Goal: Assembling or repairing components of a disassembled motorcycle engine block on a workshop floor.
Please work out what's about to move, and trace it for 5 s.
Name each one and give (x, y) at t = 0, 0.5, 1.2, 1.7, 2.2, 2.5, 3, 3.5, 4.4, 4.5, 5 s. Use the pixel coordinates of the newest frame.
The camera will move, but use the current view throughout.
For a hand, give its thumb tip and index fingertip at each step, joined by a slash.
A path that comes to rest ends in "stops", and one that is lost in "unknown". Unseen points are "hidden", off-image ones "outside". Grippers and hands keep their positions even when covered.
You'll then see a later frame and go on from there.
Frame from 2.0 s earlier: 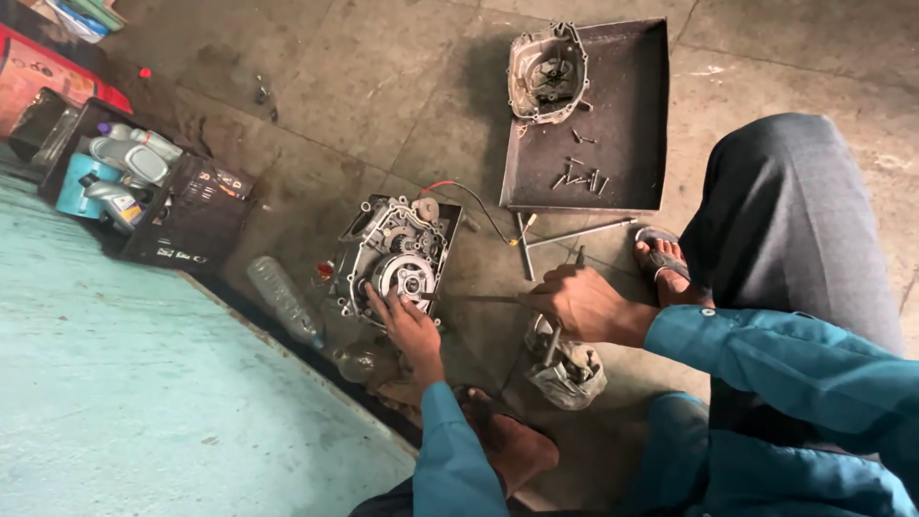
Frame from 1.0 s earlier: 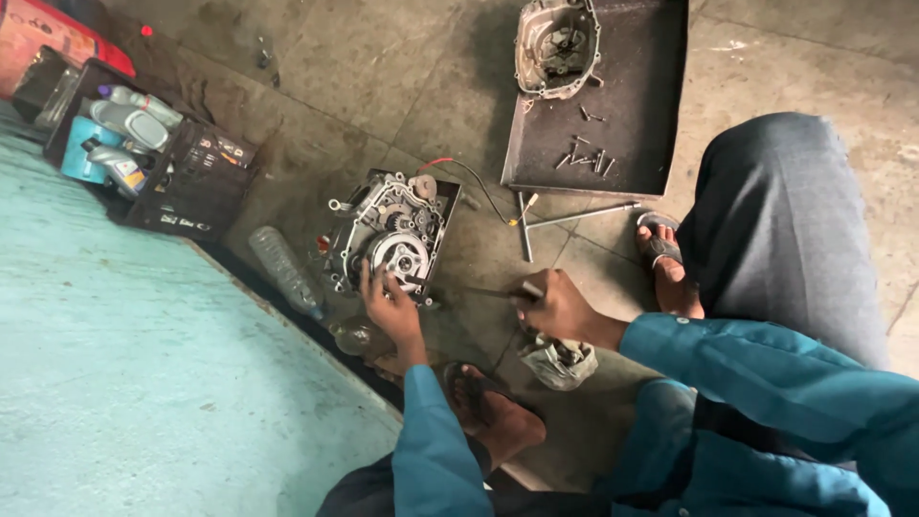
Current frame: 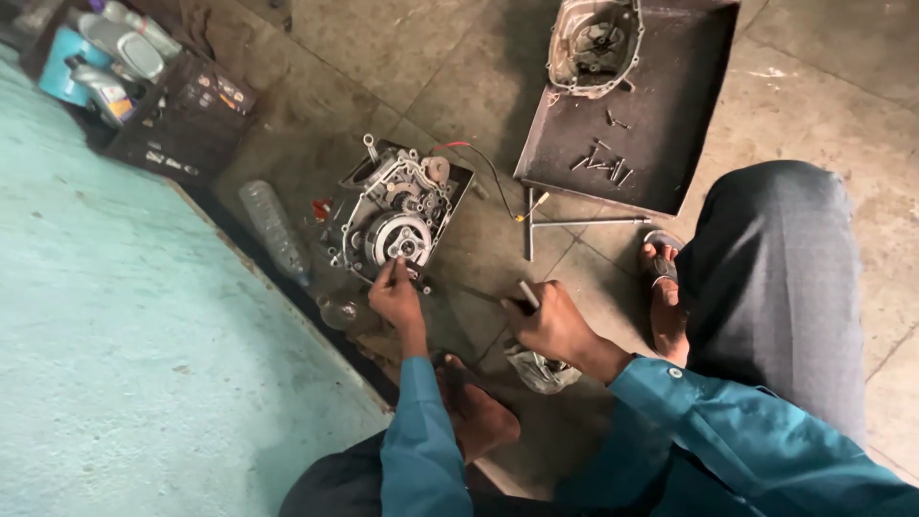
dark T-handle socket wrench: (478, 294) (482, 294) (489, 292) (473, 287) (459, 287) (472, 290) (462, 295) (468, 290) (473, 282) (467, 289) (475, 292)
left hand: (401, 256)/(397, 256) (407, 257)/(404, 255) (413, 260)/(403, 257) (406, 254)/(398, 254) (418, 251)/(392, 253) (411, 251)/(391, 252) (418, 248)/(393, 251) (412, 255)/(393, 252) (412, 254)/(385, 254) (409, 254)/(388, 254) (413, 247)/(395, 248)
right hand: (506, 307)/(514, 307) (512, 296)/(504, 304) (527, 289)/(524, 292) (512, 321)/(466, 291) (477, 309)/(465, 296) (494, 302)/(494, 305) (478, 327)/(457, 309) (490, 308)/(478, 311) (502, 281)/(495, 291) (493, 286)/(481, 297) (510, 337)/(464, 317)

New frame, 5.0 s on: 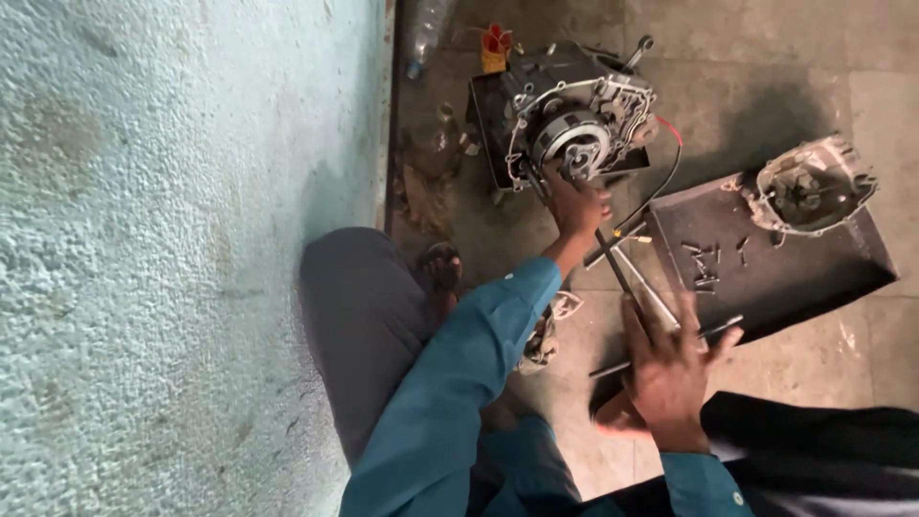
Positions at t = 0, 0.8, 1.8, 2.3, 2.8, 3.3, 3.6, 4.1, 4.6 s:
dark T-handle socket wrench: (619, 273) (622, 276) (633, 227) (626, 221) (629, 224) (630, 232) (642, 234) (641, 235) (639, 252)
left hand: (588, 177)/(570, 158) (592, 179)/(569, 158) (570, 172)/(567, 162) (595, 159)/(551, 145) (596, 162)/(564, 155) (603, 171)/(572, 164) (615, 175)/(588, 168) (619, 166)/(593, 155) (599, 174)/(574, 165)
right hand: (636, 341)/(631, 291) (650, 309)/(637, 290) (680, 309)/(681, 282) (666, 279)/(667, 262) (666, 290)/(659, 261) (658, 280)/(656, 254) (665, 282)/(665, 263) (692, 280)/(675, 279) (690, 280)/(674, 260)

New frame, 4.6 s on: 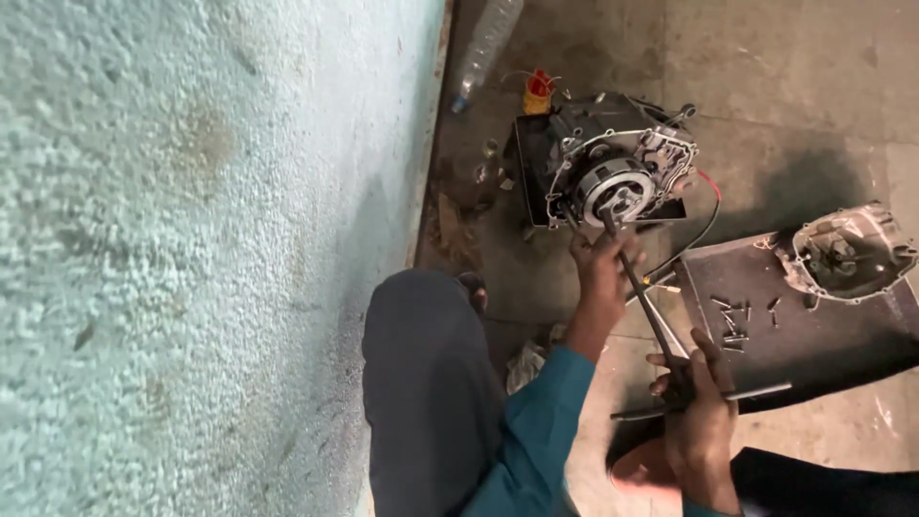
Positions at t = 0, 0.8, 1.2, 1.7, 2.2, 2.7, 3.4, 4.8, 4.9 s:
dark T-handle socket wrench: (653, 323) (601, 364) (577, 363) (553, 349) stops
left hand: (614, 238)/(589, 225) (553, 319)/(550, 315) (534, 329)/(537, 336) (512, 296)/(496, 294) (608, 164)/(605, 132) (557, 206)/(560, 180) (551, 198)/(556, 176) (560, 206)/(559, 193) (562, 205)/(560, 193)
right hand: (704, 357)/(687, 333) (663, 365)/(670, 369) (614, 225)/(622, 227) (600, 218)/(600, 224) (588, 221)/(579, 212) (575, 217)/(570, 225) (568, 221)/(565, 225) (552, 235)/(573, 220) (549, 240)/(568, 229)

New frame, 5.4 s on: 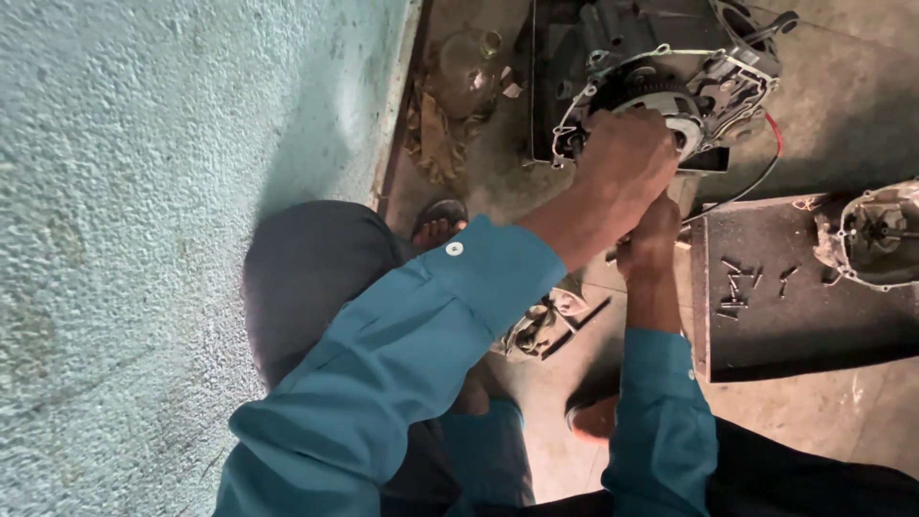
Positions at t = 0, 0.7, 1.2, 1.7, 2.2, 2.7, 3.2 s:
left hand: (641, 171)/(640, 152) (641, 183)/(644, 154) (645, 183)/(648, 160) (649, 178)/(647, 160) (656, 182)/(651, 164) (667, 161)/(661, 162) (678, 184)/(661, 180)
right hand: (656, 182)/(632, 178) (655, 186)/(638, 171) (612, 197)/(647, 184) (672, 187)/(682, 191) (642, 169)/(648, 169) (667, 182)/(678, 181) (699, 188)/(704, 192)

